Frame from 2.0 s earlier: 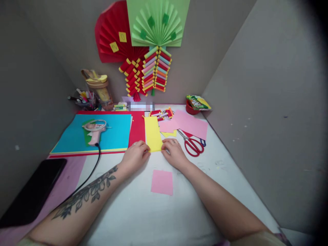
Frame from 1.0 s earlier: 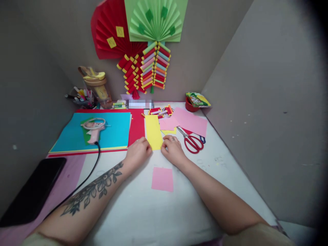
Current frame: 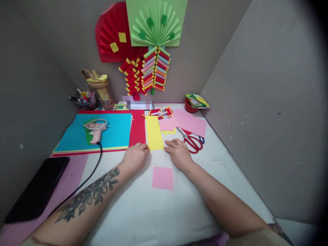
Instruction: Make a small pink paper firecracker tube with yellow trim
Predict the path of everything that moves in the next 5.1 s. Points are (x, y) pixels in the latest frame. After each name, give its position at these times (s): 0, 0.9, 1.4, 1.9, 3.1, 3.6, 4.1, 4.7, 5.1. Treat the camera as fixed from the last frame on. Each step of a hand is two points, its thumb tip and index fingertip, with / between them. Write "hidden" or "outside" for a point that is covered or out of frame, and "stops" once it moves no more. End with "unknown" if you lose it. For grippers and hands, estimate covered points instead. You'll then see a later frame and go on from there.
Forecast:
yellow paper sheet: (154, 133) (149, 133) (148, 138) (152, 135) (150, 132) stops
red-handled scissors: (189, 139) (189, 139) (189, 139) (189, 139) (183, 134) (193, 139) (181, 143) (182, 150) (181, 149)
right hand: (169, 150)/(163, 150) (170, 149)/(164, 147) (168, 151)/(161, 146) (159, 161)/(156, 149) (183, 141)/(183, 140) (197, 145)/(196, 144) (184, 153)/(183, 144) (188, 152)/(184, 145) (190, 152)/(188, 154)

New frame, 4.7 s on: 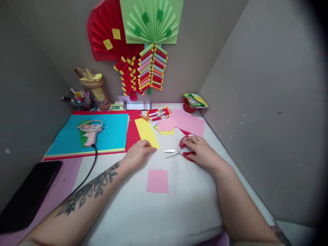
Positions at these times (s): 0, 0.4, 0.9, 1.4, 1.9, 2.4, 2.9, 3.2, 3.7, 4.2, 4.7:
red-handled scissors: (180, 151) (179, 150) (177, 146) stops
right hand: (187, 154)/(182, 146) (188, 154)/(187, 155) (185, 151)/(176, 150) stops

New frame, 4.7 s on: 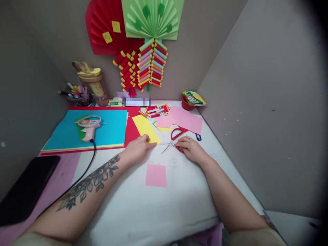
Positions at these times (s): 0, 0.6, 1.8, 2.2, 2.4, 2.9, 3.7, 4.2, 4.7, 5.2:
red-handled scissors: (173, 142) (171, 144) (168, 146) (167, 146) (167, 145) (166, 145) (166, 145) (165, 148) (176, 141) (176, 140)
left hand: (152, 147)/(157, 145) (150, 146)/(156, 145) (149, 145)/(156, 145) (148, 145)/(156, 144) (147, 145)/(155, 140) (146, 146)/(154, 147) (148, 147)/(153, 147) (148, 146)/(153, 147) (144, 147)/(153, 146) (144, 147)/(153, 146)
right hand: (181, 146)/(173, 147) (180, 148)/(171, 148) (176, 149)/(167, 150) (176, 149)/(167, 150) (176, 149)/(167, 150) (175, 149)/(166, 149) (174, 149)/(166, 150) (174, 151)/(165, 151) (185, 145)/(177, 145) (184, 145)/(176, 145)

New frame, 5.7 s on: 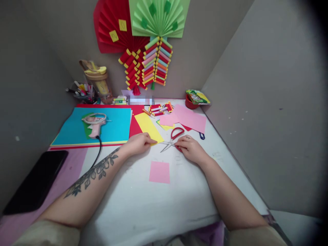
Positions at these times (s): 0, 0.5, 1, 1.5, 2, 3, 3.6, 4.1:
red-handled scissors: (173, 141) (168, 143) (169, 144) (167, 144) (165, 149) (189, 134) stops
left hand: (148, 144)/(157, 143) (149, 144)/(157, 144) (151, 144)/(157, 145) (150, 144)/(157, 145) (148, 144)/(156, 144) (152, 146)/(151, 148) (151, 146)/(151, 148) (145, 134)/(147, 129)
right hand: (181, 146)/(173, 146) (177, 148)/(168, 148) (178, 148)/(168, 148) (176, 149)/(167, 149) (174, 151)/(166, 152) (170, 145)/(164, 143) (156, 139)/(160, 137) (162, 139)/(164, 133)

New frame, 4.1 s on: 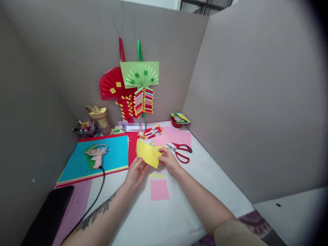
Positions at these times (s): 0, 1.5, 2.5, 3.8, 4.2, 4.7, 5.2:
yellow paper sheet: (149, 154) (124, 150) (119, 158) (120, 161) stops
red-handled scissors: (178, 151) (170, 152) (161, 161) (158, 168) stops
left hand: (144, 157)/(145, 153) (132, 149)/(135, 151) (141, 154)/(142, 158) (143, 155)/(145, 160) stops
right hand: (157, 158)/(158, 153) (168, 157)/(169, 155) (157, 162)/(157, 165) (151, 170)/(156, 171) stops

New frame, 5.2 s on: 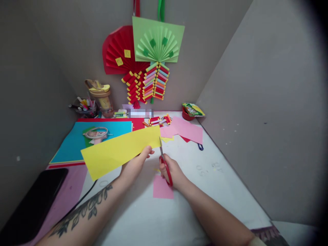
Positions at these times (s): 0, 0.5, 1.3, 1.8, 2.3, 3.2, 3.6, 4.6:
yellow paper sheet: (121, 150) (121, 150) (121, 150) (121, 151) (122, 152) (130, 156) stops
left hand: (149, 147)/(150, 153) (149, 147)/(150, 152) (149, 147)/(150, 153) (149, 147)/(151, 153) (149, 148)/(150, 152) (154, 153)/(155, 157) stops
right hand: (157, 164)/(161, 166) (157, 164)/(162, 167) (157, 164)/(162, 167) (157, 164)/(162, 167) (157, 165)/(162, 166) (163, 163)/(161, 162) (166, 164)/(161, 162) (162, 162)/(161, 161)

